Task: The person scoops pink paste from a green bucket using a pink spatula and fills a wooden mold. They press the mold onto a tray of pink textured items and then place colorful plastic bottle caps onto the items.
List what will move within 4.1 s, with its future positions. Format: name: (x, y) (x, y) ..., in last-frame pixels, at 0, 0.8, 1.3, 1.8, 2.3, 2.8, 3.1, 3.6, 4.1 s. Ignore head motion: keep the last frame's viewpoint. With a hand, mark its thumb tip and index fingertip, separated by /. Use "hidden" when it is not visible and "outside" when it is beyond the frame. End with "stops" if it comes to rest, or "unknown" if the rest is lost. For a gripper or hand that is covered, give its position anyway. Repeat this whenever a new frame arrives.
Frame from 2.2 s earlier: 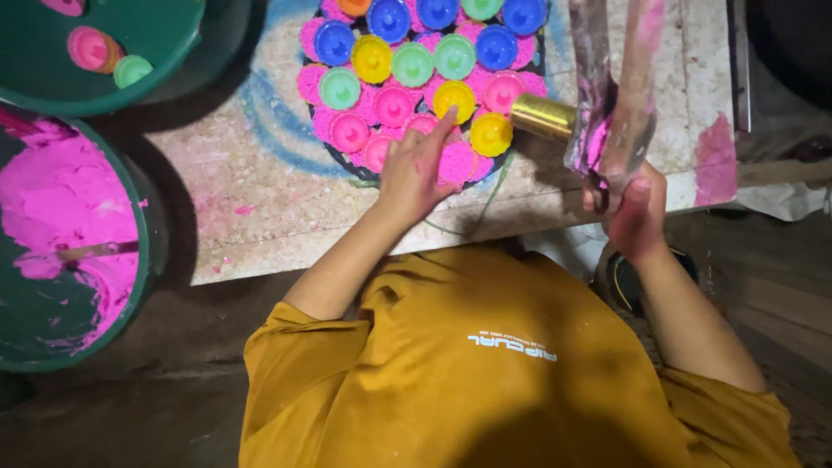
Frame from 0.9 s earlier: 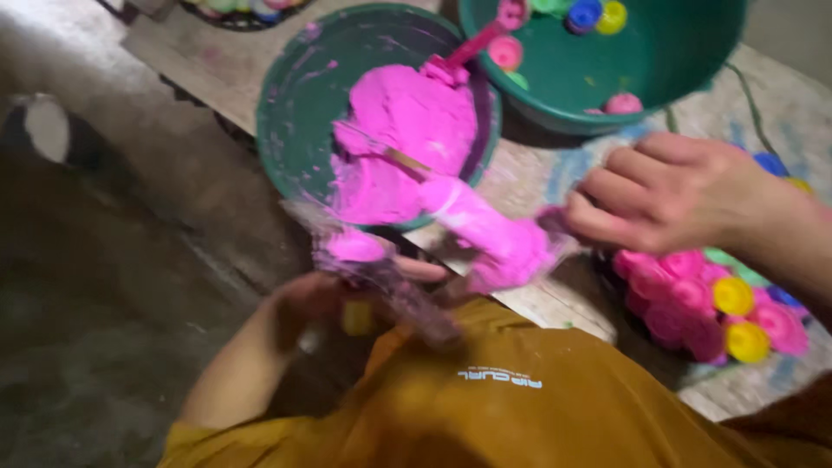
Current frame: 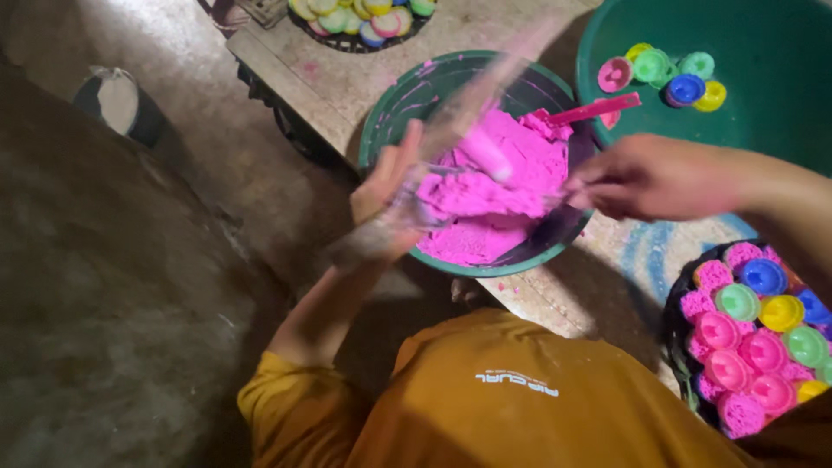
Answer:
wooden dough press with brass nozzle: (422, 189) (427, 211) (408, 211) (391, 187) (365, 142) (361, 118) (330, 111) (698, 351) outside
wooden-handled spatula: (520, 198) (487, 214) (496, 198) (471, 208) (446, 201) (455, 153) (506, 127) (502, 194) (502, 194)
left hand: (433, 176)/(413, 120) (461, 232)/(453, 184) (422, 202)/(393, 151) (418, 186)/(388, 141) (382, 130)/(316, 88) (395, 131)/(338, 91) (375, 136)/(372, 115) (641, 357)/(674, 321) outside
right hand: (572, 203)/(565, 207) (562, 227)/(519, 209) (586, 225)/(562, 195) (551, 236)/(508, 205) (491, 237)/(472, 205) (493, 205)/(482, 172) (531, 199)/(524, 141) outside outside

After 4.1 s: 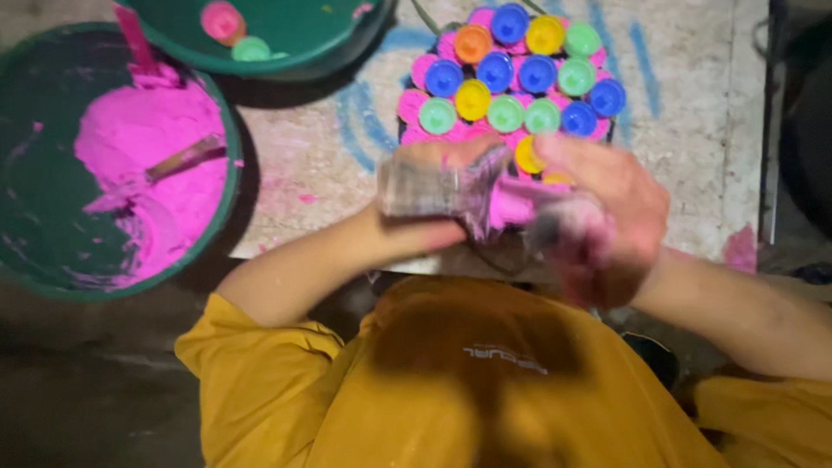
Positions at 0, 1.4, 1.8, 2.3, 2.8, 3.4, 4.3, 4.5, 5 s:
wooden dough press with brass nozzle: (501, 202) (570, 156) (563, 150) (566, 145) (578, 138) (604, 153) (585, 135) (584, 127) (588, 124)
left hand: (492, 228)/(500, 164) (504, 67)/(531, 66) (503, 50)/(529, 55) (506, 38)/(535, 48) (499, 34)/(534, 50) (523, 154)/(533, 112) (512, 42)/(535, 58) (518, 43)/(534, 57) (521, 37)/(536, 52)
right hand: (575, 329)/(552, 199) (627, 198)/(592, 234) (608, 196)/(577, 233) (612, 186)/(586, 231) (618, 181)/(601, 217) (645, 199)/(605, 208) (633, 164)/(620, 207) (627, 155)/(631, 195) (630, 144)/(636, 185)

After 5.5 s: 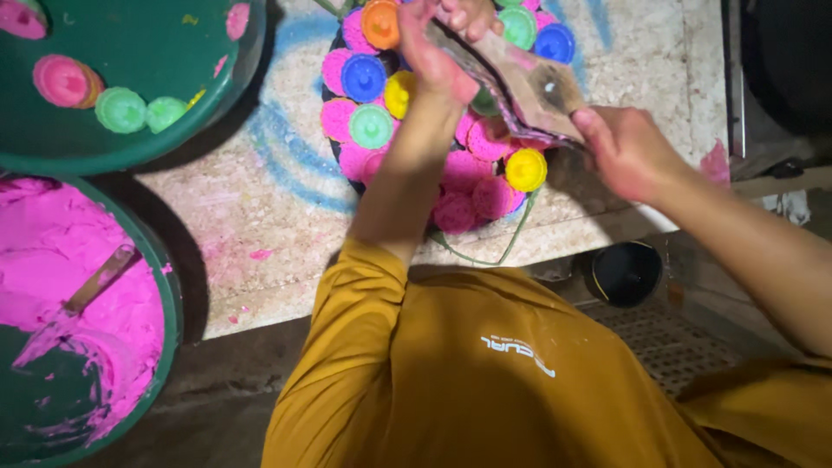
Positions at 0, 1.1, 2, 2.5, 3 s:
wooden dough press with brass nozzle: (526, 94) (569, 70) outside outside outside
wooden-handled spatula: (74, 306) (74, 306) (74, 306) (74, 306) outside
left hand: outside/(447, 20) (458, 160)/(462, 81) outside outside outside
right hand: (584, 112)/(591, 153) (624, 114)/(600, 134) outside outside outside

